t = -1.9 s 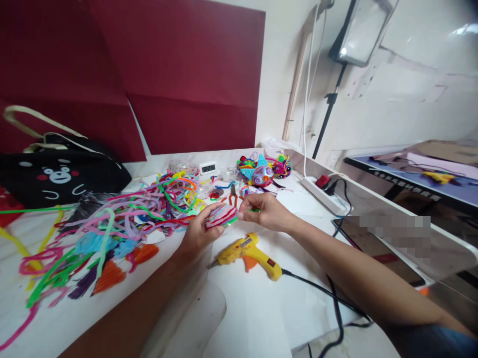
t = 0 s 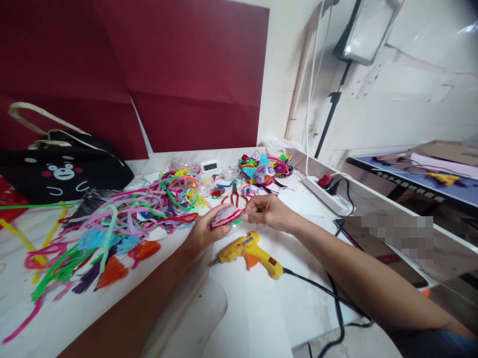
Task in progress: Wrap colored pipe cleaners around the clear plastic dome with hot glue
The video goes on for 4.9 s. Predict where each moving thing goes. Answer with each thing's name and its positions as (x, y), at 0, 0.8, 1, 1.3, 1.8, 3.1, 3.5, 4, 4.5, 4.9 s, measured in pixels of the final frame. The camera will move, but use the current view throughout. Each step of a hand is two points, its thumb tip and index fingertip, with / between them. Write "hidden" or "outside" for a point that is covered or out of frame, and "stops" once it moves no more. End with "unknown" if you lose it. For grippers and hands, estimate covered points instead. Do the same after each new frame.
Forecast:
plastic dome wrapped in pink and red pipe cleaners: (228, 217) (228, 217) (229, 218) (232, 219) (230, 220) (232, 216) (233, 214) (233, 202) (227, 209) (227, 211)
long green pipe cleaner: (237, 223) (236, 223) (236, 223) (238, 224) (242, 225) (244, 222) (245, 219) (246, 210) (294, 224) (295, 223)
left hand: (231, 226)/(231, 206) (228, 227)/(230, 206) (227, 228)/(232, 206) (226, 230)/(234, 208) (225, 232)/(234, 209) (223, 227)/(227, 208) (227, 225)/(230, 205) (224, 210)/(221, 200) (237, 222)/(224, 203) (235, 221)/(223, 203)
right hand: (242, 221)/(249, 218) (241, 223)/(249, 219) (242, 222)/(249, 218) (244, 224)/(250, 217) (244, 220)/(242, 216) (248, 216)/(238, 209) (248, 213)/(239, 205) (245, 206)/(241, 195) (237, 219)/(236, 202) (236, 221)/(236, 202)

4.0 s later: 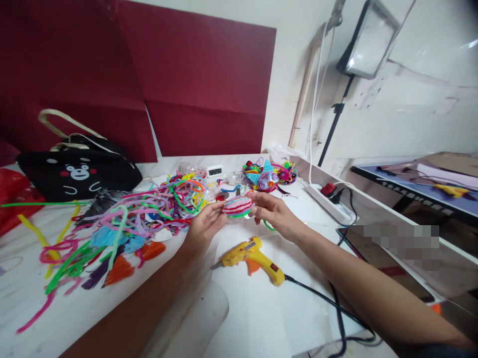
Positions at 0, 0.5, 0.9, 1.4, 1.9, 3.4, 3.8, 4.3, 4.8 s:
plastic dome wrapped in pink and red pipe cleaners: (238, 207) (232, 213) (232, 215) (226, 212) (226, 213) (205, 200) (201, 200) (206, 203) (212, 206)
long green pipe cleaner: (250, 215) (296, 230) (297, 229) (263, 214) (262, 210) (270, 189) (267, 193) (242, 195) (250, 207)
yellow hot glue gun: (251, 256) (251, 256) (251, 256) (251, 256) (251, 256) (249, 254) (251, 257) (281, 181) (279, 205)
left hand: (229, 214)/(226, 204) (241, 226)/(229, 207) (240, 225)/(228, 207) (234, 223)/(223, 204) (234, 224)/(224, 205) (205, 205)/(201, 196) (205, 205)/(202, 193) (212, 209)/(204, 195) (220, 213)/(210, 199)
right hand: (249, 210)/(245, 200) (241, 223)/(240, 206) (241, 225)/(240, 206) (248, 221)/(245, 213) (251, 216)/(251, 219) (265, 277)/(266, 267) (267, 276)/(267, 266) (284, 213)/(284, 201) (272, 221)/(269, 217)

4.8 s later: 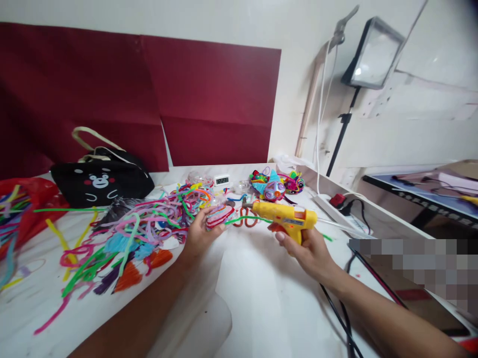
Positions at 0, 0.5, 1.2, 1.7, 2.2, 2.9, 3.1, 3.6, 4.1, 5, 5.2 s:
long green pipe cleaner: (256, 218) (239, 225) stops
yellow hot glue gun: (285, 217) (275, 232) stops
right hand: (277, 233)/(275, 229) (270, 248)/(266, 246) (269, 249)/(268, 249) (269, 250)/(272, 255) stops

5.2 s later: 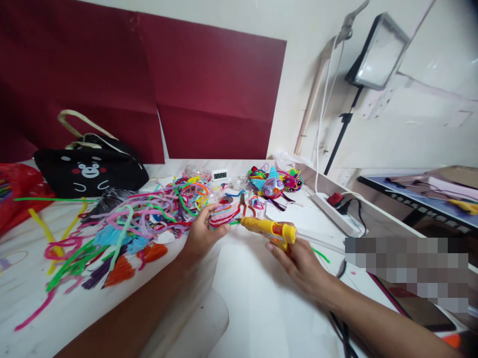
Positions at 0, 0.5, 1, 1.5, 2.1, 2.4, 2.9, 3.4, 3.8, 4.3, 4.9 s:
plastic dome wrapped in pink and red pipe cleaners: (223, 215) (223, 215) (223, 215) (224, 214) (224, 215) (224, 215) (223, 213) (202, 202) (200, 201) (213, 207) (223, 213)
long green pipe cleaner: (237, 223) (238, 222) (237, 222) (239, 222) (243, 222) (242, 222) (257, 221) (246, 207) (256, 206) (276, 205) (237, 214)
yellow hot glue gun: (272, 230) (273, 228) (271, 229) (273, 226) (275, 224) (275, 225) (279, 216) (280, 242) (264, 268) (261, 262) (261, 262)
left hand: (230, 224)/(221, 206) (231, 223)/(222, 206) (231, 222)/(222, 206) (231, 222)/(222, 206) (231, 223)/(223, 207) (231, 222)/(223, 206) (228, 220)/(221, 205) (209, 206)/(202, 197) (207, 205)/(199, 195) (220, 213)/(211, 200) (228, 221)/(220, 206)
right hand: (270, 247)/(274, 252) (270, 244)/(276, 251) (271, 246)/(273, 251) (272, 241)/(278, 250) (273, 239)/(279, 248) (273, 240)/(280, 249) (276, 230)/(277, 231) (289, 270)/(286, 274) (265, 296)/(271, 295) (267, 232)/(264, 231) (245, 213)/(243, 215)

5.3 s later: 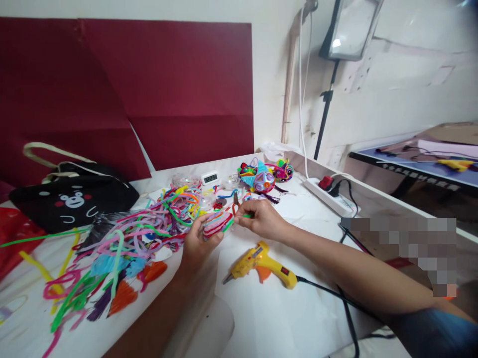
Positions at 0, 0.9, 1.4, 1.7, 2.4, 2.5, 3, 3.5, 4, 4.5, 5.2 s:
plastic dome wrapped in pink and red pipe cleaners: (217, 224) (222, 224) (223, 228) (227, 230) (226, 224) (225, 225) (224, 228) (212, 225) stops
long green pipe cleaner: (233, 221) (231, 225) (238, 228) (242, 230) (233, 226) (232, 228) (249, 232) (265, 237) (266, 241) (267, 243) (270, 245)
purple-backed pipe cleaner ornament with red ears: (246, 173) (246, 173) (246, 173) (246, 173) (246, 173) (246, 173) (246, 173) (244, 171) (249, 176) (246, 150) (250, 154)
left hand: (223, 230)/(214, 215) (222, 234)/(215, 215) (220, 238)/(222, 217) (219, 237)/(226, 221) (221, 230)/(217, 220) (225, 230)/(218, 220) (228, 233)/(217, 220) (216, 229)/(209, 220) stops
right hand: (235, 221)/(237, 222) (235, 226)/(243, 219) (240, 233)/(241, 218) (242, 235)/(236, 227) (234, 230)/(233, 214) (232, 233)/(232, 216) (228, 241)/(232, 222) (239, 174)/(239, 169) (239, 173)/(242, 169) (244, 151)/(246, 144) (258, 147)/(249, 150)

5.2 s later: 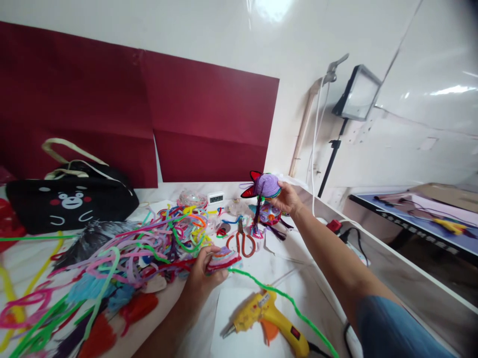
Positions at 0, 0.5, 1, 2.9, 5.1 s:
purple-backed pipe cleaner ornament with red ears: (267, 186) (259, 188) (259, 189) (250, 196) (250, 196)
multicolored pipe cleaner ornament with pink loop: (291, 206) (291, 206) (291, 206) (291, 206) (282, 189)
right hand: (276, 181)/(265, 182) (266, 185)/(262, 182) (263, 185)/(265, 181) (293, 188)/(292, 186) (280, 182)/(278, 182)

